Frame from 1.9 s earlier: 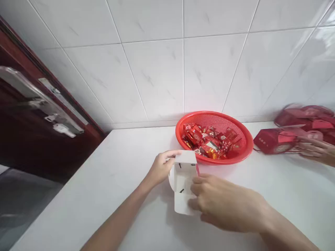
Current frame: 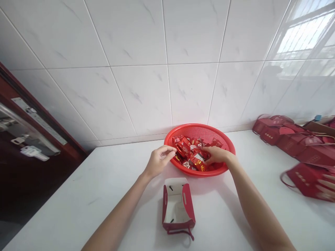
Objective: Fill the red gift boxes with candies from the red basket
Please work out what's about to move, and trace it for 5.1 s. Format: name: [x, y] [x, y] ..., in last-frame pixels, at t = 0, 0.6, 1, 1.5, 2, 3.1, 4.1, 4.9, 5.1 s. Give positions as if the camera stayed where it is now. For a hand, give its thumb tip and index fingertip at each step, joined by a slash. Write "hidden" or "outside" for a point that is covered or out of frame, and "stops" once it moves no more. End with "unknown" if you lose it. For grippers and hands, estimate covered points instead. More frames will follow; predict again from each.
large red and yellow snack packet: [198, 161] [193, 154] [188, 145] [188, 146] [190, 147] [201, 140] [205, 139] [199, 139] [197, 139]
left hand: [175, 152]/[177, 153] [198, 156]/[194, 150] [188, 142]/[185, 140] [190, 144]/[188, 138] [195, 144]/[190, 142] [183, 136]/[180, 136] [172, 131]/[169, 134] [198, 143]/[196, 143] [198, 143]/[197, 143]

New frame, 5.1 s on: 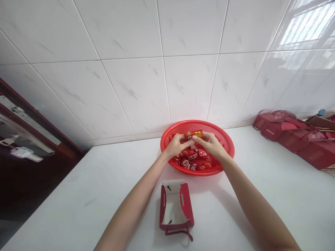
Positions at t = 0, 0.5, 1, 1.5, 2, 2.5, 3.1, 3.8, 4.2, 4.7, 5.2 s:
large red and yellow snack packet: [196, 137] [203, 135] [204, 135] [203, 136] [203, 135] [205, 135] [205, 135] [209, 133] [207, 135] [210, 133] [210, 133]
small candy with white label: hidden hidden hidden hidden hidden hidden hidden [195, 133] [200, 129] stops
left hand: [197, 141]/[196, 140] [181, 153]/[177, 149] [182, 152]/[185, 144] [184, 137]/[184, 133] [189, 153]/[189, 148] [188, 142]/[186, 140] [187, 152]/[191, 150] [191, 130]/[194, 133] [195, 132]/[202, 131] [190, 143]/[195, 143] [192, 149]/[189, 150]
right hand: [192, 135]/[190, 137] [201, 127]/[198, 134] [201, 127]/[202, 135] [200, 128]/[200, 135] [200, 129]/[200, 135] [201, 128]/[201, 134] [201, 128]/[201, 133] [206, 126]/[206, 129] [200, 129]/[201, 132] [201, 132]/[204, 129] [200, 131]/[205, 129]

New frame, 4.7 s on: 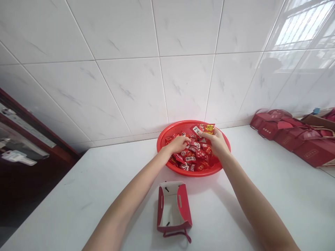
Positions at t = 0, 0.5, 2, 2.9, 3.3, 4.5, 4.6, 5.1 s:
large red and yellow snack packet: [207, 133] [207, 133] [198, 134] [167, 177] [157, 185] [165, 194] [165, 193] [173, 189]
red candy packet with round logo: hidden hidden [186, 139] [124, 210] outside hidden hidden hidden
dark red candy packet with white label: hidden hidden hidden [140, 207] outside outside outside hidden
left hand: [188, 143]/[193, 143] [190, 149]/[187, 150] [190, 133]/[188, 136] [144, 188]/[141, 202] [157, 238]/outside [173, 250]/outside [173, 250]/outside [165, 230]/outside
right hand: [198, 132]/[201, 129] [198, 131]/[202, 129] [189, 139]/[193, 133] [169, 182]/[162, 181] [165, 181]/[168, 176] [167, 189]/[173, 187] [168, 188]/[174, 186] [175, 182]/[182, 182]

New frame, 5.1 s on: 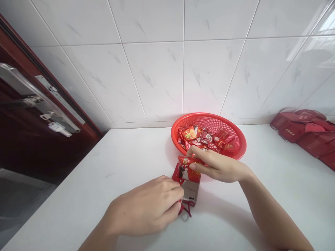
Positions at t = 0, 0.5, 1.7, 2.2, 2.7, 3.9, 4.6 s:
red gift box with cord handle: [187, 187] [186, 184] [182, 183] [180, 186] [179, 187] [181, 185] [184, 185]
large red and yellow snack packet: [188, 170] [190, 170] [183, 168] [181, 171] [179, 176] [183, 181] [187, 185]
red candy packet with round logo: hidden hidden [160, 204] [160, 202] [159, 203] [162, 199] [173, 171]
dark red candy packet with white label: hidden hidden [169, 197] [169, 196] [169, 196] [172, 194] [180, 165]
left hand: [179, 202]/[171, 215] [178, 199]/[171, 212] [172, 180]/[161, 193] [172, 179]/[163, 193] [171, 179]/[165, 191] [173, 178]/[162, 189] [179, 155]/[174, 168]
right hand: [191, 164]/[197, 166] [193, 164]/[200, 164] [197, 166]/[190, 170] [192, 169]/[186, 171] [191, 176]/[185, 181] [191, 181]/[194, 194] [179, 168]/[181, 169]

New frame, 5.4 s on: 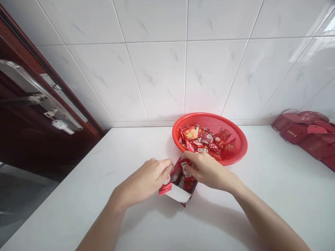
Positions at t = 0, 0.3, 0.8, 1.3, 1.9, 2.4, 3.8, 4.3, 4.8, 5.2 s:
red gift box with cord handle: [182, 183] [181, 185] [181, 186] [186, 188] [188, 186] [190, 187] [194, 186] [194, 186] [194, 186] [190, 184]
red candy packet with round logo: [166, 183] [167, 191] [164, 188] [166, 192] [165, 193] [167, 192] [175, 172] [189, 161] [192, 156] [188, 163]
dark red candy packet with white label: [186, 170] [187, 173] [184, 181] [184, 187] [183, 187] [185, 185] [188, 182] stops
left hand: [171, 167]/[164, 179] [176, 174]/[167, 188] [169, 172]/[161, 181] [169, 176]/[162, 183] [172, 175]/[162, 184] [173, 175]/[164, 186] [180, 158]/[178, 172] [186, 156]/[184, 149] [191, 174]/[196, 177] [195, 193]/[193, 180]
right hand: [190, 166]/[183, 166] [192, 166]/[188, 168] [190, 171]/[189, 179] [186, 177]/[187, 186] [191, 184]/[201, 195] [194, 187]/[203, 195] [189, 174]/[190, 182] [190, 162]/[195, 163] [193, 158]/[201, 159] [190, 163]/[196, 163]

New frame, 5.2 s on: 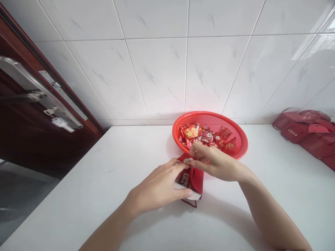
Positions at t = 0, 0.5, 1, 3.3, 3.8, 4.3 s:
red candy packet with round logo: [188, 162] [190, 167] [187, 172] stops
left hand: [195, 191]/[193, 178] [181, 192]/[176, 180] [181, 198]/[178, 185] [176, 202]/[180, 197] [178, 198]/[175, 196] [182, 182]/[173, 189]
right hand: [190, 161]/[196, 162] [193, 166]/[197, 167] [200, 171]/[195, 177] [210, 188]/[192, 178] [209, 184]/[189, 170] [206, 177]/[209, 183]

